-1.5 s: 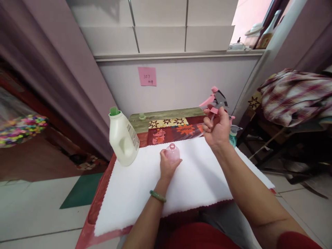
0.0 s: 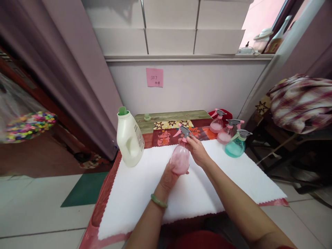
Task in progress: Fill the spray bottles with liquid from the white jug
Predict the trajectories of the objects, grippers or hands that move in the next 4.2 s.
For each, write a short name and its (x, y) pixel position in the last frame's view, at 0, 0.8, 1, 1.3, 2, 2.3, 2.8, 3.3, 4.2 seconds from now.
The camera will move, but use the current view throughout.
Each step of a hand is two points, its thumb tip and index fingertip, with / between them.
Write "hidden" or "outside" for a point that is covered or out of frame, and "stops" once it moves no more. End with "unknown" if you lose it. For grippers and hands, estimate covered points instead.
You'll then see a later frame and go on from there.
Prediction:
grey and pink trigger spray head: (184, 133) (188, 137) (188, 138) (188, 137) (191, 139) (190, 139) (193, 137) (194, 136) (190, 136)
left hand: (174, 162)/(181, 155) (167, 156)/(186, 164) (167, 155)/(186, 162) (168, 157)/(179, 153) (167, 156)/(187, 167) (170, 156)/(187, 170) (176, 162)/(185, 159) (183, 167)/(176, 155) (167, 156)/(187, 168)
right hand: (186, 136)/(183, 138) (190, 143)/(183, 140) (189, 143)/(183, 141) (187, 143)/(184, 141) (192, 146)/(186, 143) (193, 147)/(185, 143) (191, 143)/(188, 141) (193, 139)/(188, 143) (191, 141)/(186, 145)

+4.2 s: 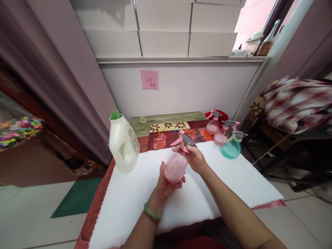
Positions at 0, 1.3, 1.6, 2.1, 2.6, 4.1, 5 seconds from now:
grey and pink trigger spray head: (186, 140) (184, 140) (183, 139) (183, 140) (188, 140) (191, 141) (194, 147)
left hand: (163, 161)/(184, 173) (163, 160)/(183, 172) (162, 161)/(182, 169) (162, 161)/(181, 170) (178, 171)/(177, 160) (169, 162)/(182, 166) unknown
right hand: (187, 145)/(182, 149) (184, 146)/(179, 148) (183, 146)/(178, 148) (182, 147)/(177, 151) (185, 145)/(181, 147) (188, 148)/(183, 145) (182, 153)/(185, 157)

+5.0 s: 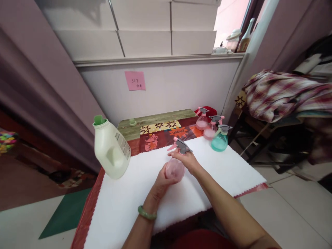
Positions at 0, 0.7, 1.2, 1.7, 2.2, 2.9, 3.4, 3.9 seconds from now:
translucent pink spray bottle: (172, 166) (174, 169) (170, 164) (169, 162) (170, 163) (183, 143) (195, 131) (196, 131)
grey and pink trigger spray head: (181, 146) (181, 145) (176, 143) (173, 140) (175, 141) (187, 124) (198, 116) (198, 117)
right hand: (170, 152)/(175, 156) (171, 152)/(171, 153) (167, 161)/(172, 150) (167, 166)/(171, 152) (172, 148)/(169, 148) (183, 131)/(186, 133) (194, 120)/(197, 122) (198, 128)/(204, 124)

